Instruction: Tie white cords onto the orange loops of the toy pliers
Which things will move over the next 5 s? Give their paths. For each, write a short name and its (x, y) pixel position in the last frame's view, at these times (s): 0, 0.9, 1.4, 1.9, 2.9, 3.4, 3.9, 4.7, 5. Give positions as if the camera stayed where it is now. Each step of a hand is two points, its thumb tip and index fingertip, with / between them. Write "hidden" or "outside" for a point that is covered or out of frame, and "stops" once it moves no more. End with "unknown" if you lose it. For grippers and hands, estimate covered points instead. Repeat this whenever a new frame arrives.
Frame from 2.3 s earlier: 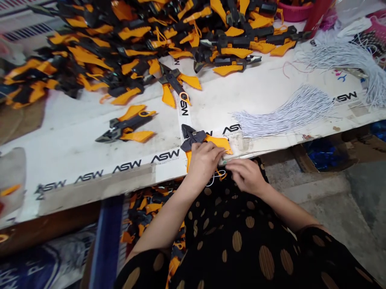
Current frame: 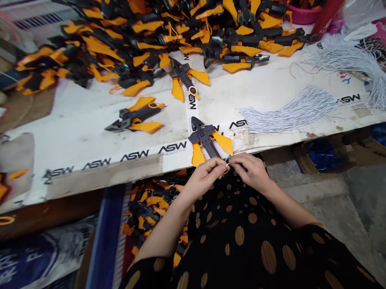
white cord: (229, 161) (228, 162) (227, 162) (227, 163) (223, 166) (222, 164) (221, 174) hidden hidden
left hand: (226, 165)/(226, 172) (225, 165)/(224, 169) (227, 171)/(225, 174) (221, 171)/(223, 176) (215, 171)/(215, 173) (212, 173)/(215, 175) (223, 159)/(217, 146) unknown
right hand: (233, 164)/(228, 165) (228, 165)/(228, 169) (224, 174)/(228, 176) (226, 174)/(228, 176) (222, 171)/(225, 174) (226, 170)/(230, 175) (251, 153)/(248, 148) (259, 135)/(259, 136) (249, 147)/(247, 147)

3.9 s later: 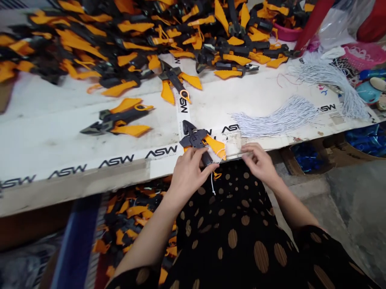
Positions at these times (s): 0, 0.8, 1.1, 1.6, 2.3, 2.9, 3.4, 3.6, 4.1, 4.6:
black and orange toy pliers: (116, 120) (116, 120) (116, 120) (127, 100) (207, 139) (208, 137) stops
right hand: (242, 156)/(240, 152) (249, 139)/(250, 140) (240, 151)/(238, 150) (215, 215)/(206, 216) (222, 169)/(218, 170) (222, 167)/(217, 167) (219, 169)/(217, 170) (219, 168)/(217, 169) (218, 168)/(216, 170) (218, 168)/(214, 168)

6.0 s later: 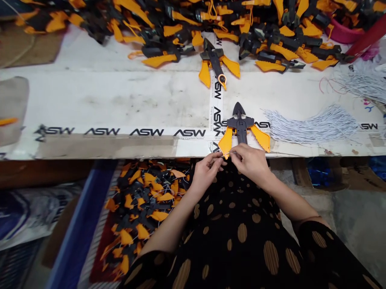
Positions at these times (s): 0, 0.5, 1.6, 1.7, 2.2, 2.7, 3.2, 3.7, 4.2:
white cord: (226, 156) (222, 153) (225, 163) (226, 163) (227, 167) (230, 162) (232, 166) (232, 164) (232, 162)
left hand: (223, 159)/(223, 154) (223, 157)/(223, 157) (219, 170)/(226, 166) (218, 171)/(226, 167) (226, 167)/(223, 173) (227, 166)/(228, 167) (229, 167)/(230, 168) (227, 169)/(228, 169) (226, 168)/(228, 168)
right hand: (232, 153)/(230, 154) (223, 159)/(223, 150) (225, 169)/(224, 168) (225, 169)/(226, 170) (229, 170)/(224, 172) (229, 166)/(230, 168) (234, 169)/(234, 171) (231, 169)/(231, 171) (231, 168)/(231, 171)

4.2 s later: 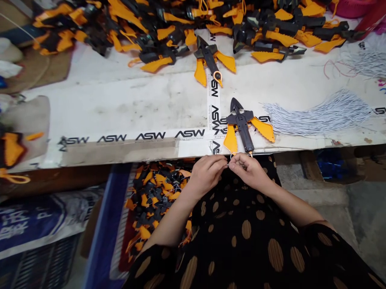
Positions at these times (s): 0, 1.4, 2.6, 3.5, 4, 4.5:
white cord: (230, 160) (262, 155) (262, 162) (295, 147) (259, 154) (252, 159)
left hand: (225, 166)/(227, 165) (254, 154)/(256, 145) (264, 139)/(262, 141) (264, 132)/(264, 126) (259, 156)/(255, 161) (249, 163)/(252, 162)
right hand: (229, 165)/(231, 168) (271, 157)/(265, 155) (274, 145)/(268, 136) (333, 136)/(326, 139) (263, 158)/(261, 157) (254, 163)/(250, 162)

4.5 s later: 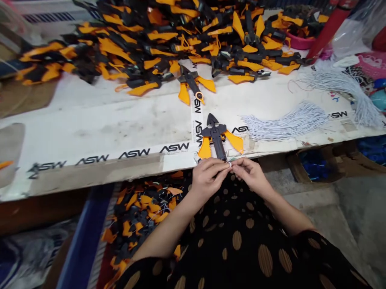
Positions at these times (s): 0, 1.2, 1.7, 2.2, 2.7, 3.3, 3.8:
black and orange toy pliers: (215, 133) (215, 133) (215, 133) (215, 133) (215, 133) (216, 131) (122, 235)
white cord: (231, 164) (233, 164) (229, 165) (228, 164) (230, 162) (242, 177) (172, 210)
left hand: (229, 168)/(231, 167) (230, 168)/(232, 168) (225, 169)/(227, 171) (219, 172)/(218, 173) (220, 174)/(223, 174) (225, 151)/(217, 136) (141, 240)/(124, 247)
right hand: (231, 167)/(230, 167) (231, 169)/(234, 171) (229, 170)/(230, 172) (223, 173)/(224, 175) (226, 173)/(227, 176) (242, 171)/(240, 168) (222, 171)/(225, 170)

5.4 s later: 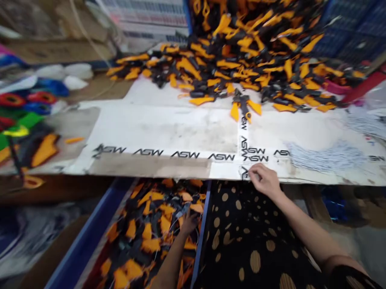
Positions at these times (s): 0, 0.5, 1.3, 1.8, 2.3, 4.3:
black and orange toy pliers: hidden hidden (321, 101) (310, 103) (313, 105) (324, 105)
right hand: (251, 172)/(249, 173) (252, 176)/(252, 178) (324, 98)/(327, 96) (317, 96)/(318, 96) (309, 97)/(308, 95) (324, 105)/(331, 104)

